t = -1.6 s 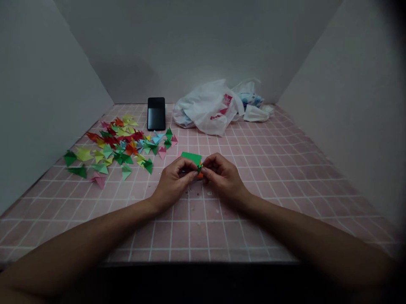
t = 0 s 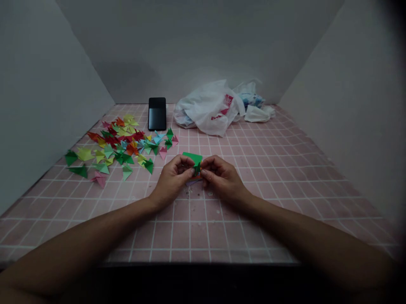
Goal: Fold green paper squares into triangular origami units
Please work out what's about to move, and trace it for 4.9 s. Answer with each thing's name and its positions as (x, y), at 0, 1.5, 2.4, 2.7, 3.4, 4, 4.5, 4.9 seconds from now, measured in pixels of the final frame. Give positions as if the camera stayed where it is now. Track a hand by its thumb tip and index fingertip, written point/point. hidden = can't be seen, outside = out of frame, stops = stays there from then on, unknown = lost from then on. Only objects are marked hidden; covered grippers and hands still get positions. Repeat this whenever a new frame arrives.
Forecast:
right hand: (200, 172)/(203, 170) (204, 176)/(193, 177) (206, 171)/(202, 176) (203, 172)/(200, 175) (202, 172)/(201, 175) (201, 170)/(201, 172) (201, 166)/(199, 172) (201, 166)/(197, 171)

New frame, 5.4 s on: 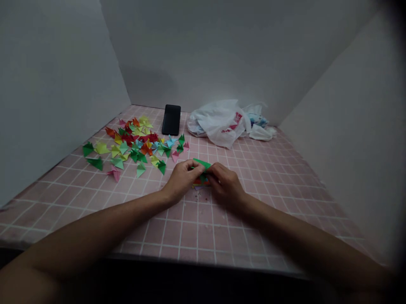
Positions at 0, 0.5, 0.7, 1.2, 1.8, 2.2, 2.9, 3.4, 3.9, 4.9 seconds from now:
folded green origami unit: (206, 173) (205, 173) (205, 173) (205, 152) (197, 147) stops
left hand: (208, 166)/(203, 171) (207, 168)/(203, 173) (207, 166)/(204, 172) (204, 163)/(201, 166) (210, 173)/(209, 177) (192, 157)/(195, 151) (191, 141)/(192, 141) (197, 139)/(194, 141) (193, 141)/(193, 143) (190, 140)/(194, 141)
right hand: (210, 175)/(206, 178) (210, 175)/(207, 178) (209, 175)/(205, 177) (209, 154)/(208, 157) (200, 148)/(199, 150) (199, 148)/(198, 149) (198, 147)/(196, 148) stops

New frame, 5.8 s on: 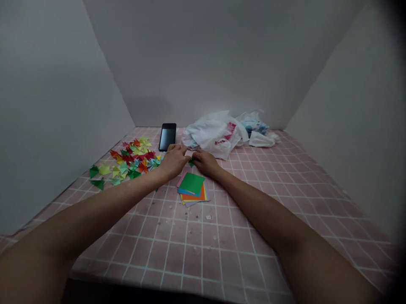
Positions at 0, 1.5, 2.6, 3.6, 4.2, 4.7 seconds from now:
folded green origami unit: (192, 162) (192, 162) (192, 162) (193, 162) (192, 161) (187, 155)
left hand: (187, 160)/(188, 161) (189, 157)/(189, 158) (186, 156)/(189, 157) (188, 157)/(189, 160) (185, 178)/(191, 177) (183, 183)/(188, 183)
right hand: (193, 160)/(192, 162) (194, 160)/(191, 162) (194, 160)/(191, 161) (193, 160)/(191, 161) (194, 160)/(191, 161) (190, 153)/(187, 154)

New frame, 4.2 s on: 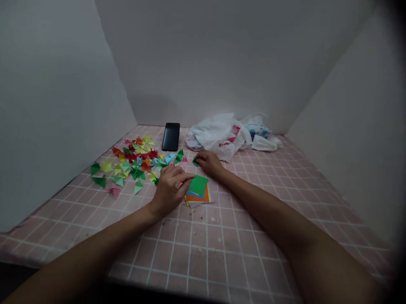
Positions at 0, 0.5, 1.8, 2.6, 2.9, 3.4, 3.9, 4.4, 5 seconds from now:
folded green origami unit: (195, 162) (191, 155) stops
green paper square: (198, 185) (198, 185) (201, 193) stops
left hand: (190, 179)/(196, 178) (189, 184)/(194, 184) (194, 201)/(198, 187) (195, 204)/(197, 197) (195, 205)/(196, 198) (196, 205)/(199, 194) (194, 202)/(199, 193) stops
right hand: (197, 161)/(194, 161) (193, 154)/(190, 155) (207, 204)/(203, 196) (207, 206)/(205, 208) (206, 206)/(205, 205) (210, 205)/(206, 208) (211, 204)/(206, 206) (214, 200)/(209, 204) (211, 206)/(207, 204)

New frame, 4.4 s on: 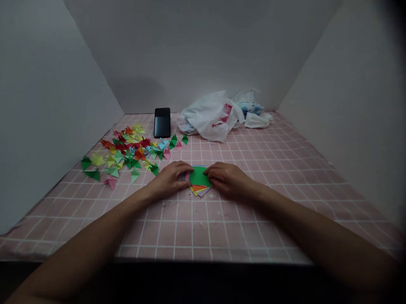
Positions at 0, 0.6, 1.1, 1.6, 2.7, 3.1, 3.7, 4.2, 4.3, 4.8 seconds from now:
green paper square: (199, 176) (199, 176) (199, 176) (200, 176) (199, 170) (202, 172) (209, 175) (211, 174) (212, 172) (222, 145)
pink paper square: (188, 177) (188, 177) (188, 177) (188, 177) (198, 180) (201, 174) (197, 169) (198, 169) stops
left hand: (192, 182)/(196, 172) (192, 182)/(196, 174) (192, 181)/(196, 175) (192, 181)/(196, 175) (192, 179)/(195, 163) (192, 172)/(193, 174) (190, 165)/(186, 172) (193, 167)/(187, 174) (192, 166)/(186, 173) (190, 171)/(194, 163)
right hand: (211, 179)/(207, 183) (209, 185)/(205, 184) (209, 184)/(207, 185) (209, 182)/(206, 184) (207, 180)/(203, 175) (211, 169)/(212, 174) (209, 167)/(209, 172) (210, 170)/(209, 173) (211, 169)/(213, 173) (230, 151)/(232, 153)

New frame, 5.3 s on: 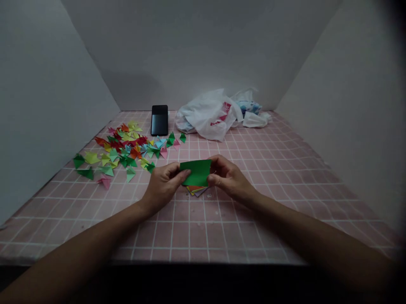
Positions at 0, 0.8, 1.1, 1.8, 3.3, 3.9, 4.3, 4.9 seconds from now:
green paper square: (195, 173) (198, 178) stops
left hand: (190, 172)/(189, 178) (195, 175)/(194, 181) (196, 178)/(195, 179) (189, 178)/(200, 173) (196, 180)/(198, 169) (194, 176)/(193, 176) (195, 177)/(192, 180) (195, 178)/(193, 180)
right hand: (204, 178)/(206, 169) (202, 177)/(197, 176) (201, 178)/(198, 176) (209, 180)/(205, 182) (210, 176)/(209, 174) (204, 176)/(207, 183) stops

